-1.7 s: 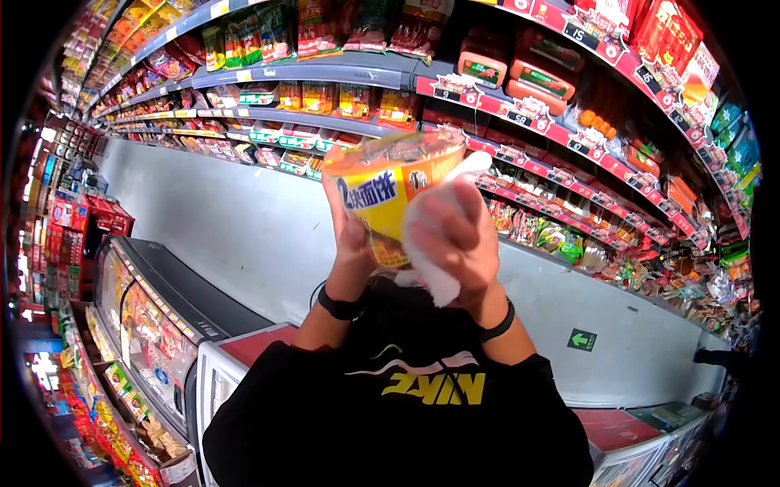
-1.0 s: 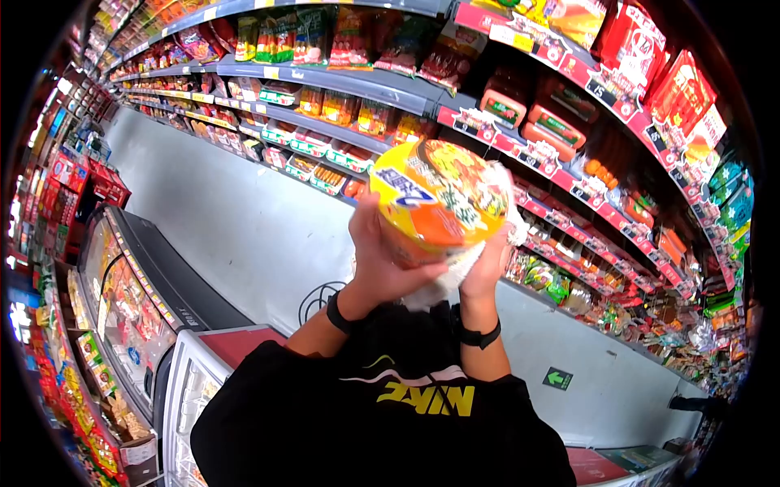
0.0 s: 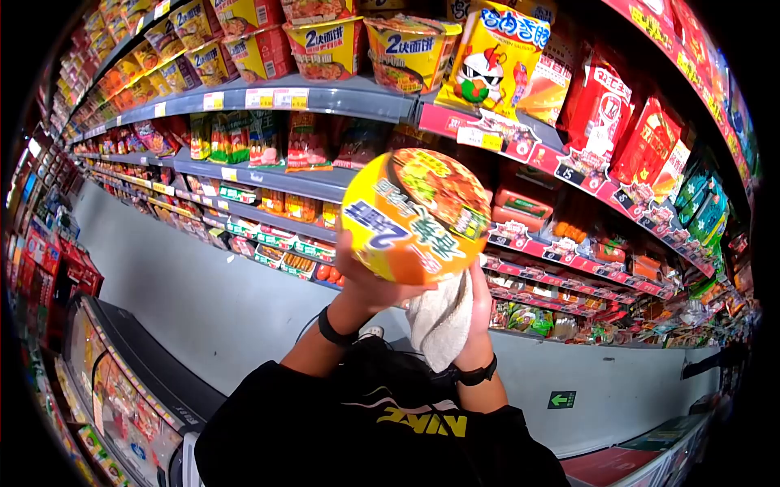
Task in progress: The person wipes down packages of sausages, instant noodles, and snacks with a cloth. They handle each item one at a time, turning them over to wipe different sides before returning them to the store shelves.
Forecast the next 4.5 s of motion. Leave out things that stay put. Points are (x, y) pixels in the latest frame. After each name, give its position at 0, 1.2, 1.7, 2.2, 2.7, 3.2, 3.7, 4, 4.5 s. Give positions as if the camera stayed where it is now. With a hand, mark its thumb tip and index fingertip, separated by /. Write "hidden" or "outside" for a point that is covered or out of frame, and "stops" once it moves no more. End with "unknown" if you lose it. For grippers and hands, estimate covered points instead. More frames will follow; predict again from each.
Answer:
yellow-orange instant noodle bowl: (416, 219) (390, 10) outside (406, 0) outside outside outside outside hidden
white cloth: (441, 317) (415, 231) (435, 242) (451, 245) (463, 249) (534, 310) (626, 356) (642, 336) (670, 297)
left hand: (434, 277)/(351, 233) outside outside outside (401, 68)/(400, 59) (541, 262)/(518, 271) (659, 278)/(656, 275) (685, 235)/(685, 220) (687, 202)/(684, 183)
right hand: (477, 255)/(439, 238) (471, 208)/(428, 180) (492, 225)/(453, 194) (509, 236)/(471, 199) (520, 240)/(484, 205) (578, 308)/(550, 276) (651, 353)/(640, 330) (663, 332)/(653, 309) (688, 290)/(671, 272)

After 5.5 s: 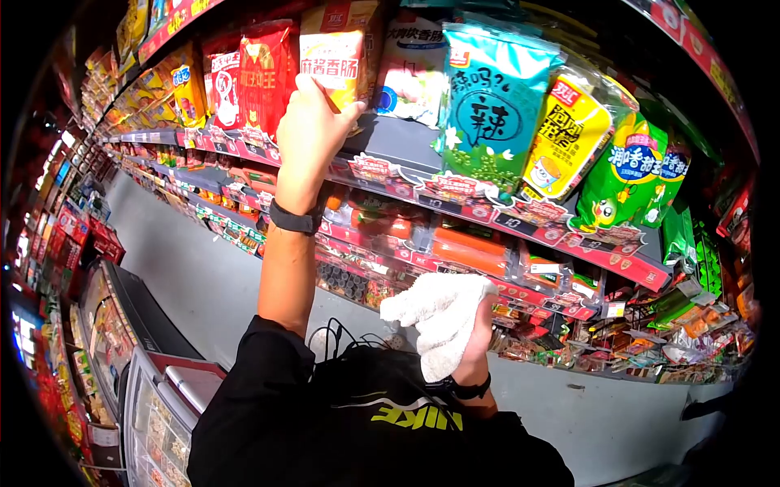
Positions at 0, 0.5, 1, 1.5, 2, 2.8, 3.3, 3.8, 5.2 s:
white cloth: (444, 317) (456, 333) (430, 336) (228, 353) (216, 366) (214, 366) (242, 355) (255, 330) (358, 315)
yellow-and-white sausage bag with red lettering: (334, 58) (317, 50) (281, 153) (247, 297) (221, 352) (235, 361) (254, 336) (259, 315) (313, 305)
left hand: (355, 99)/(315, 88) (342, 78)/(308, 75) (266, 205)/(253, 154) (215, 330)/(251, 299) (197, 366)/(236, 334) (217, 364)/(254, 353) (223, 349)/(270, 333) (228, 330)/(268, 317) (305, 346)/(292, 298)
right hand: (499, 291)/(429, 275) (513, 304)/(446, 290) (494, 317)/(437, 286) (220, 386)/(236, 335) (206, 376)/(227, 326) (216, 373)/(201, 352) (246, 346)/(230, 318) (240, 324)/(266, 282) (334, 308)/(331, 277)

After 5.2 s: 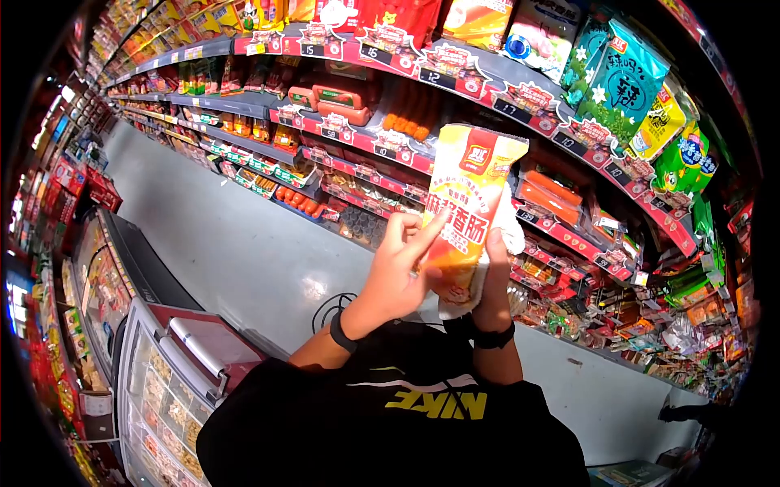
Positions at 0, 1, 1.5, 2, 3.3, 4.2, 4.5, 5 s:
white cloth: (507, 231) (477, 275) (468, 275) (473, 270) (516, 267) (473, 241) (448, 201) (458, 195)
yellow-and-white sausage bag with red lettering: (467, 217) (462, 233) (480, 238) (468, 243) (494, 220) (440, 162) (400, 115) (476, 81)
left hand: (452, 264)/(443, 208) (481, 276)/(446, 224) (474, 289)/(457, 238) (474, 285)/(455, 231) (487, 267)/(477, 224) (395, 188)/(409, 148) (339, 119)/(361, 94) (406, 48)/(397, 26)
right hand: (491, 221)/(469, 194) (451, 298)/(477, 241) (459, 289)/(458, 254) (457, 286)/(465, 244) (497, 295)/(514, 230) (460, 233)/(463, 196) (436, 182)/(432, 166) (455, 161)/(454, 151)

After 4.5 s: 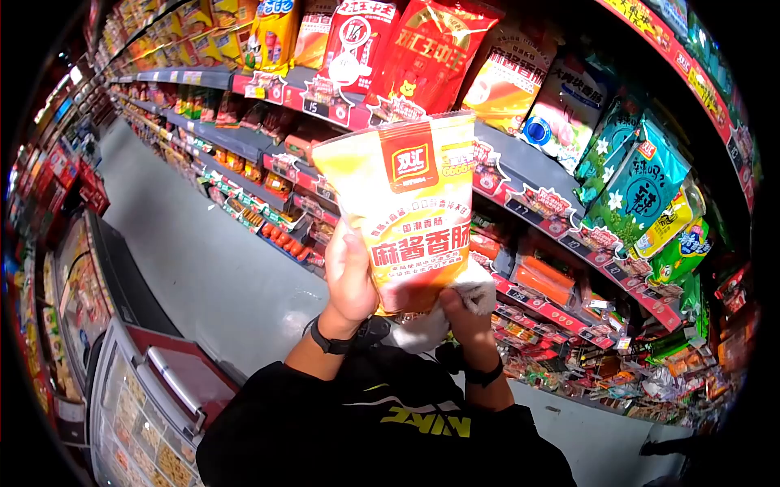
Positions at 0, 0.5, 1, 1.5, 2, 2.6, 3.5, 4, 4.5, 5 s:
white cloth: (448, 310) (459, 299) (511, 201) (511, 176) (509, 151) (495, 141) (614, 275) (639, 309) (645, 326) (602, 356)
yellow-and-white sausage bag with red lettering: (408, 213) (495, 183) (538, 94) (526, 92) (528, 92) (501, 87) (501, 118) stops
teal sausage bag: (639, 191) (639, 191) (639, 191) (639, 191) (639, 191) (639, 191) (640, 187) (626, 171) (620, 157) (507, 323)
left hand: (346, 232)/(370, 193) (436, 169)/(422, 115) (486, 134)/(496, 97) (495, 92)/(502, 80) (500, 102)/(502, 93) (476, 120)/(476, 99) (619, 216)/(624, 191) (632, 189)/(624, 160) (635, 179)/(622, 177) (516, 351)/(493, 321)
right hand: (439, 292)/(436, 269) (460, 266)/(458, 247) (516, 167)/(571, 155) (519, 143)/(551, 121) (512, 143)/(532, 113) (506, 135)/(519, 96) (611, 280)/(621, 251) (625, 317)/(650, 290) (662, 338)/(650, 294) (643, 369)/(627, 317)

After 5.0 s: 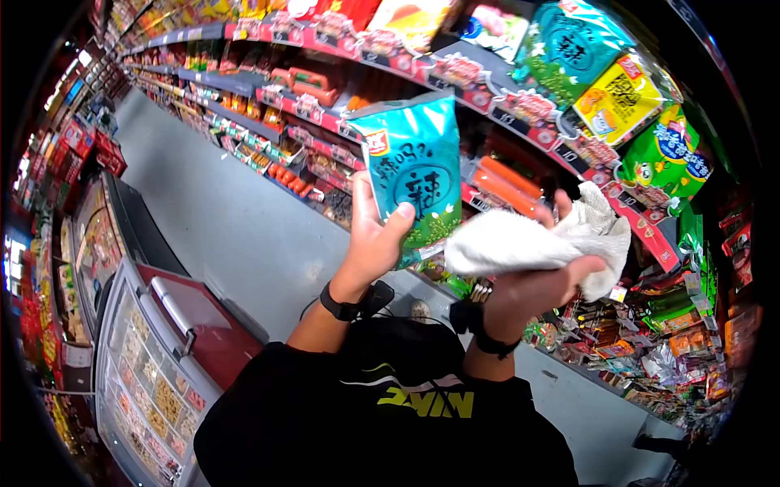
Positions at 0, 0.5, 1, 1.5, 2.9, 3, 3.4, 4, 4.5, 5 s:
white cloth: (548, 243) (343, 274) (283, 295) (364, 283) (466, 243) (435, 270) (416, 254) (428, 220) (432, 245) (449, 242)
teal sausage bag: (414, 180) (312, 252) (326, 250) (367, 220) (421, 208) (418, 223) (395, 230) (414, 255) (405, 241) (401, 216)
left hand: (410, 199)/(391, 170) (307, 295)/(309, 227) (313, 313)/(318, 258) (336, 250)/(346, 203) (404, 220)/(387, 194) (377, 238)/(406, 205) (368, 253)/(392, 223) (433, 268)/(415, 223) (412, 272)/(405, 223) (393, 236)/(405, 190)
right hand: (608, 267)/(583, 202) (316, 290)/(336, 240) (279, 302)/(269, 282) (344, 302)/(340, 270) (447, 269)/(448, 226) (432, 279)/(418, 255) (413, 276)/(406, 233) (434, 231)/(423, 194) (435, 263)/(424, 232) (445, 254)/(439, 230)

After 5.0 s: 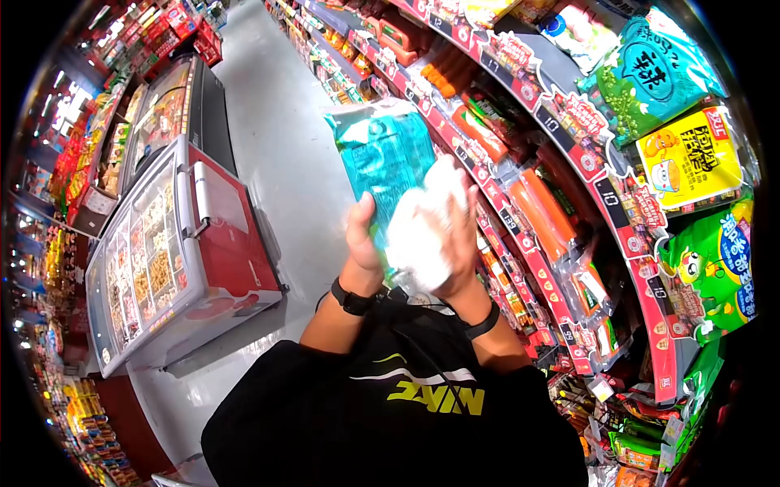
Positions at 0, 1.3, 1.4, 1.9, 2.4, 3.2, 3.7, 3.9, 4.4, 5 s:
white cloth: (424, 225) (543, 239) (547, 234) (539, 222) (549, 217) (546, 257) (578, 314) (582, 337) (593, 379) (581, 390)
teal sausage bag: (388, 177) (538, 156) (526, 93) (630, 15) (635, 49) stops
clear sausage pack with yellow label: (689, 158) (689, 158) (689, 158) (689, 158) (689, 158) (689, 158) (689, 158) (705, 142) (709, 163) (588, 243)
left hand: (362, 189)/(414, 158) (527, 227)/(490, 92) (527, 155)/(476, 30) (655, 73)/outside (622, 98)/(630, 19) (654, 140)/(667, 110) (699, 215)/(715, 158) (706, 196)/(725, 167) (742, 193)/(743, 156) (581, 315)/(585, 226)
right hand: (416, 237)/(416, 207) (524, 267)/(531, 190) (530, 265)/(541, 183) (543, 258)/(539, 196) (555, 237)/(572, 194) (553, 272)/(558, 233) (587, 331)/(593, 275) (589, 361)/(593, 294) (597, 398)/(604, 343) (565, 418)/(609, 347)

